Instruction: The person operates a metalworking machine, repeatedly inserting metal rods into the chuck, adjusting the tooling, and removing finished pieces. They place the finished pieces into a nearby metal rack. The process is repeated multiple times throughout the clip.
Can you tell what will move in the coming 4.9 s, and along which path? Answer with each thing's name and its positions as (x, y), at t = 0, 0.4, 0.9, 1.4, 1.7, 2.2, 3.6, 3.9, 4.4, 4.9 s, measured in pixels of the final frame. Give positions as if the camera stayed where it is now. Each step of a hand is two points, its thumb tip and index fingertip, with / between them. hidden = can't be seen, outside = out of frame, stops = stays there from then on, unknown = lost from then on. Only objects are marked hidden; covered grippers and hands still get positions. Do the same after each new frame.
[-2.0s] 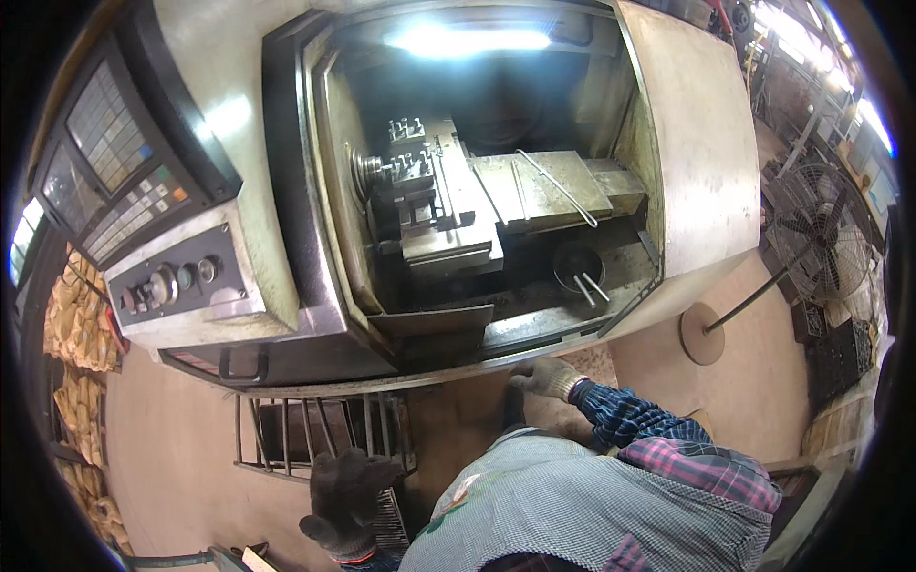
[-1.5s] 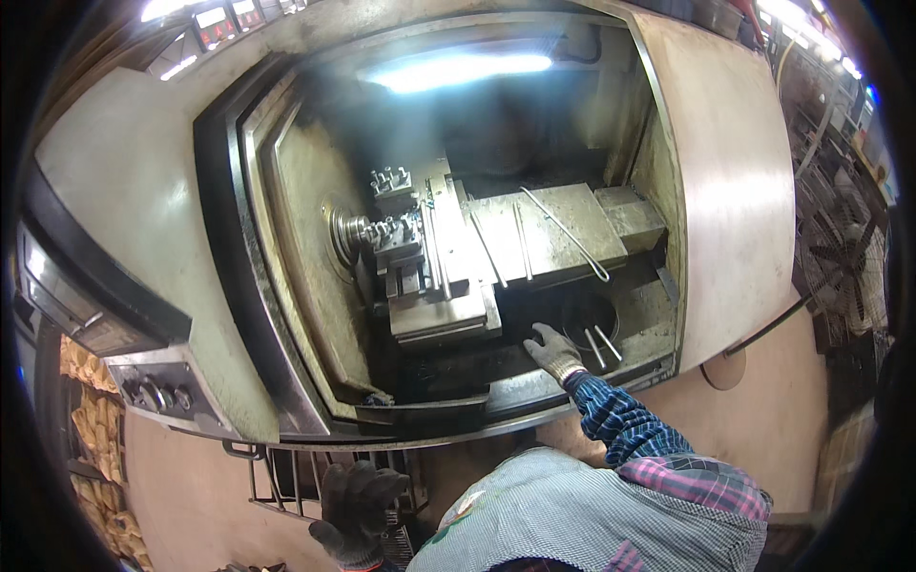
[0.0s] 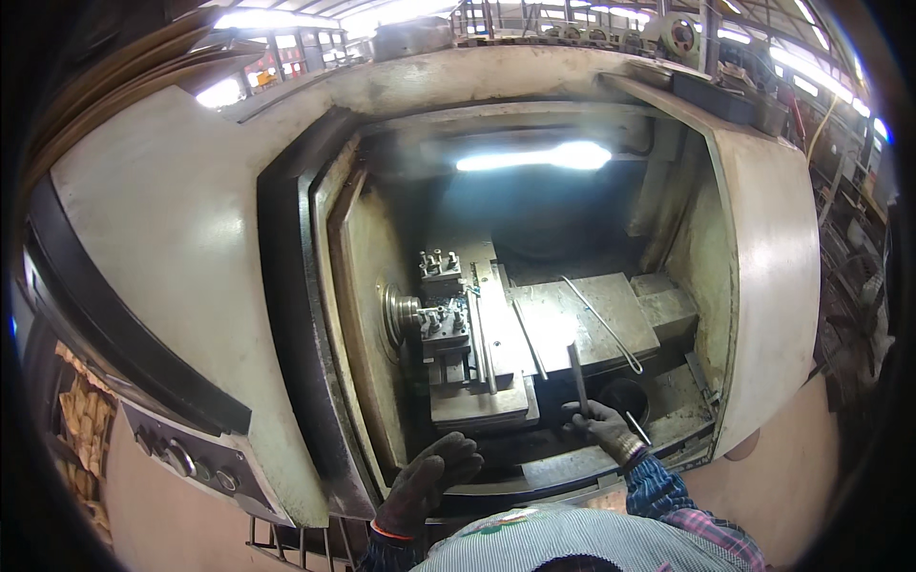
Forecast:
steel rod: (578, 380) (558, 399) (590, 422) (586, 387) (585, 368) (584, 311) (427, 312) (453, 307) (411, 318) (413, 315)
steel rod: (429, 310) (429, 310) (429, 310) (410, 313) (407, 316) (524, 287) (203, 525) (214, 514) (221, 494) (233, 485)
left hand: (431, 458)/(458, 437) (469, 431)/(484, 418) (526, 318)/(514, 304) (406, 313)/(397, 306) (404, 321)/(400, 317) (519, 300)/(512, 294) (204, 491)/(188, 483) (205, 480)/(187, 470) (208, 471)/(188, 458) (227, 475)/(209, 463)
right hand: (574, 418)/(567, 409) (564, 427)/(560, 422) (578, 451)/(572, 444) (586, 414)/(591, 397) (578, 395)/(590, 369) (571, 313)/(570, 301) (443, 316)/(438, 306) (498, 302)/(504, 302) (417, 332)/(414, 310) (414, 328)/(419, 300)

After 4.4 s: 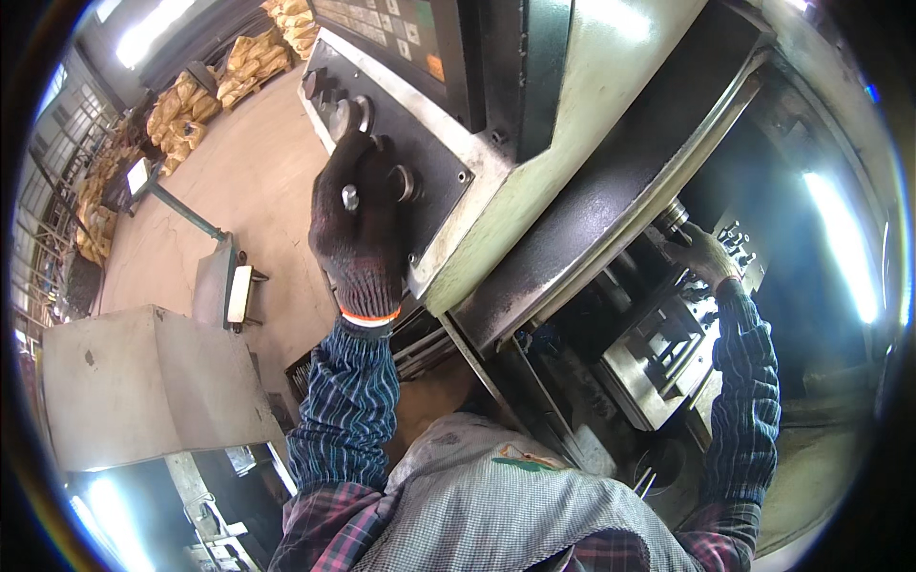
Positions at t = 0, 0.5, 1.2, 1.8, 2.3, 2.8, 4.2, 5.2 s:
steel rod: (684, 236) (685, 236) (688, 235) (595, 381) hidden hidden hidden hidden
steel rod: (351, 197) (378, 194) (311, 356) (257, 491) (249, 546) (223, 531) (222, 529) (231, 549)
left hand: (371, 165)/(358, 134) (396, 192)/(387, 160) (314, 371)/(317, 339) (231, 474)/(230, 452) (200, 547)/(198, 529) (205, 528)/(191, 520) (202, 550)/(202, 541) (200, 548)/(196, 546)
right hand: (669, 248)/(680, 228) (667, 241)/(690, 226) (665, 241)/(688, 211) (422, 409)/(415, 370) (291, 534)/(275, 519) (268, 521)/(256, 513) (260, 520)/(248, 518) (264, 527)/(257, 527)

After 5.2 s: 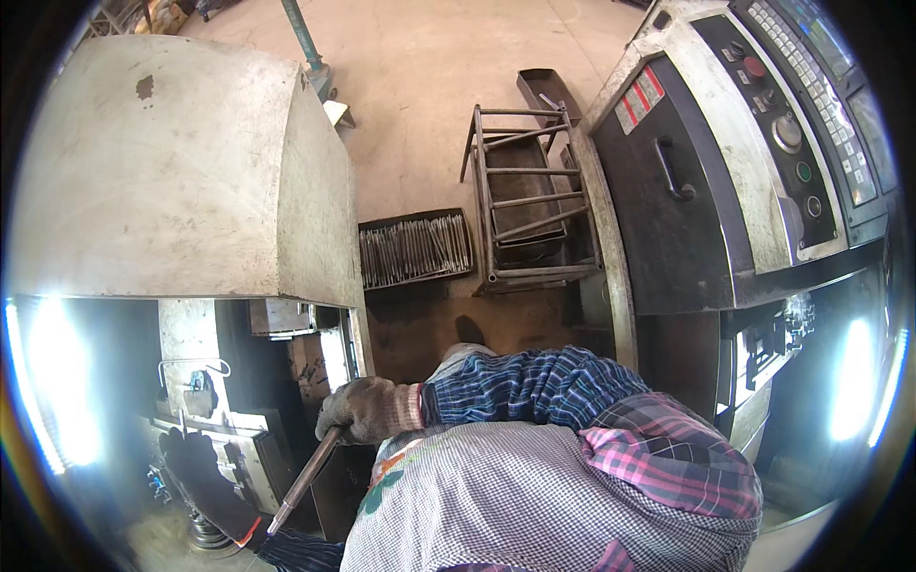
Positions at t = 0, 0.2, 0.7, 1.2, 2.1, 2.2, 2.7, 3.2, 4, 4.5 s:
steel rod: (305, 479) (304, 480) (306, 484) (304, 480) (311, 487) (312, 495) (331, 497) (331, 448) (253, 438) (172, 497)
steel rod: hidden hidden hidden hidden hidden hidden hidden (208, 485) (179, 478) hidden
left hand: (179, 435)/(170, 428) (180, 441)/(173, 434) (187, 458)/(183, 444) (187, 458)/(183, 446) (192, 476)/(186, 463) (196, 480)/(189, 468) (164, 505)/(164, 505) (205, 493)/(207, 494) (154, 468)/(133, 471) unknown
right hand: (345, 436)/(330, 435) (342, 438)/(328, 435) (347, 442)/(330, 441) (344, 439)/(328, 438) (348, 443)/(331, 443) (347, 446)/(332, 445) (358, 460)/(336, 458) (362, 425)/(346, 421) (300, 406)/(289, 409) (179, 459)/(179, 443)

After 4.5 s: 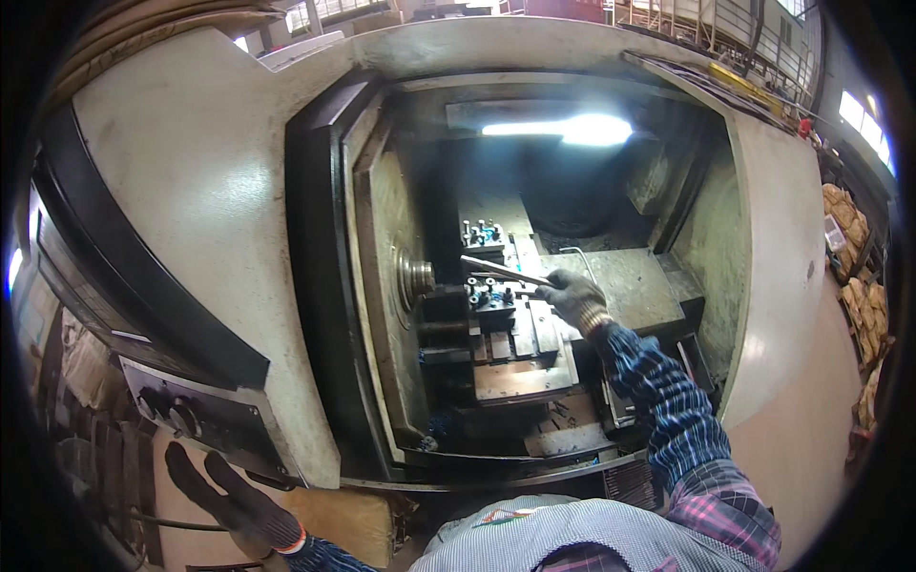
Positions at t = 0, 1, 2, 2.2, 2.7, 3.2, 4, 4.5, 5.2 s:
steel rod: (508, 272) (458, 273) (458, 273) (458, 273) (458, 273) hidden hidden hidden hidden
steel rod: hidden hidden (491, 272) (532, 287) (532, 287) hidden hidden hidden hidden
left hand: (217, 461)/(185, 448) (263, 403)/(238, 400) (417, 447)/(407, 434) (431, 451)/(422, 435) (454, 462)/(450, 438) (650, 507)/(677, 484) outside outside unknown
right hand: (537, 288)/(544, 287) (500, 281)/(508, 275) (496, 287)/(509, 259) (580, 366)/(594, 330) (664, 570)/(674, 560) outside outside outside unknown

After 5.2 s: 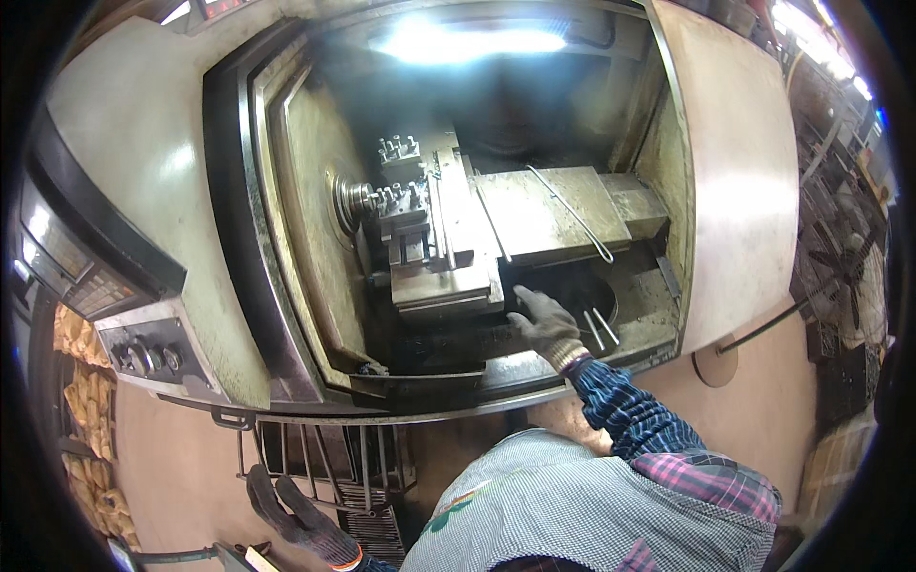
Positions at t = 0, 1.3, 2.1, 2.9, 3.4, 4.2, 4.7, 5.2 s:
steel rod: (381, 199) (381, 199) (381, 199) (381, 199) (421, 178) (485, 150) (285, 253) (171, 491)
steel rod: (445, 225) (450, 193) (435, 196) (494, 263) (595, 330) (548, 308) (455, 201) (398, 200)
left hand: (288, 488)/(265, 472) (275, 410)/(254, 390) (329, 327)/(315, 311) (394, 278)/(370, 250) (406, 181)/(392, 171) (496, 155)/(487, 154) (221, 208)/(220, 186) (155, 429)/(158, 425)
right hand: (512, 318)/(521, 289) (453, 163)/(463, 158) (437, 217)/(444, 217) (490, 257)/(486, 257) (580, 351)/(577, 341) (566, 338)/(568, 331) (483, 215)/(487, 208) (421, 197)/(421, 193)

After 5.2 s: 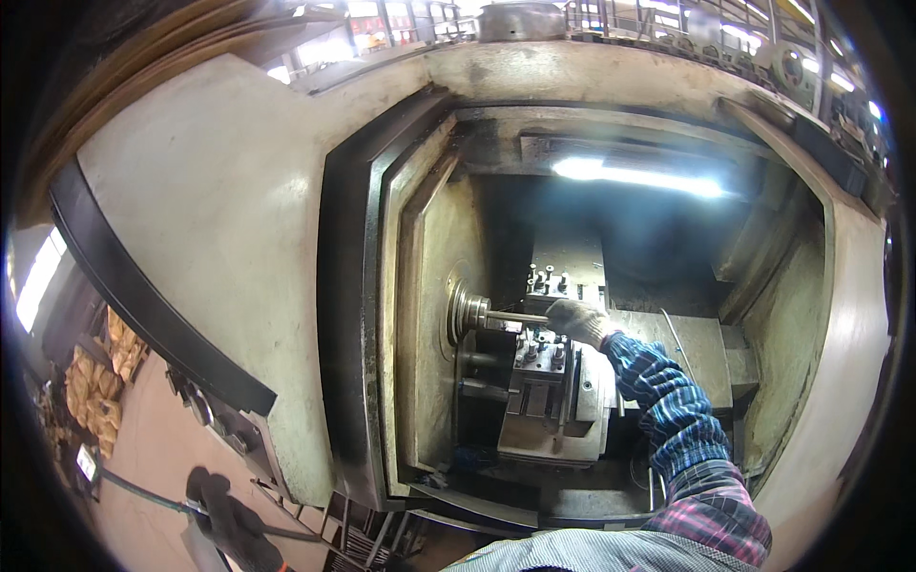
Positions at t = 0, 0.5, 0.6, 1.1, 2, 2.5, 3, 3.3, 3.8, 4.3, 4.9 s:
steel rod: (197, 509) (218, 446) (219, 450) (235, 430) (288, 459) outside hidden hidden hidden hidden hidden
steel rod: (521, 317) (524, 319) (520, 318) (499, 307) (499, 301) hidden hidden hidden hidden hidden hidden
left hand: (209, 481)/(211, 470) (230, 423)/(212, 409) (229, 427)/(214, 410) (243, 415)/(227, 402) (299, 453)/(268, 434) outside/(321, 569) outside unknown
right hand: (546, 326)/(548, 320) (555, 322)/(568, 314) (537, 324)/(555, 318) (497, 345)/(493, 308) (502, 341)/(491, 318) (490, 331)/(488, 300) outside outside unknown

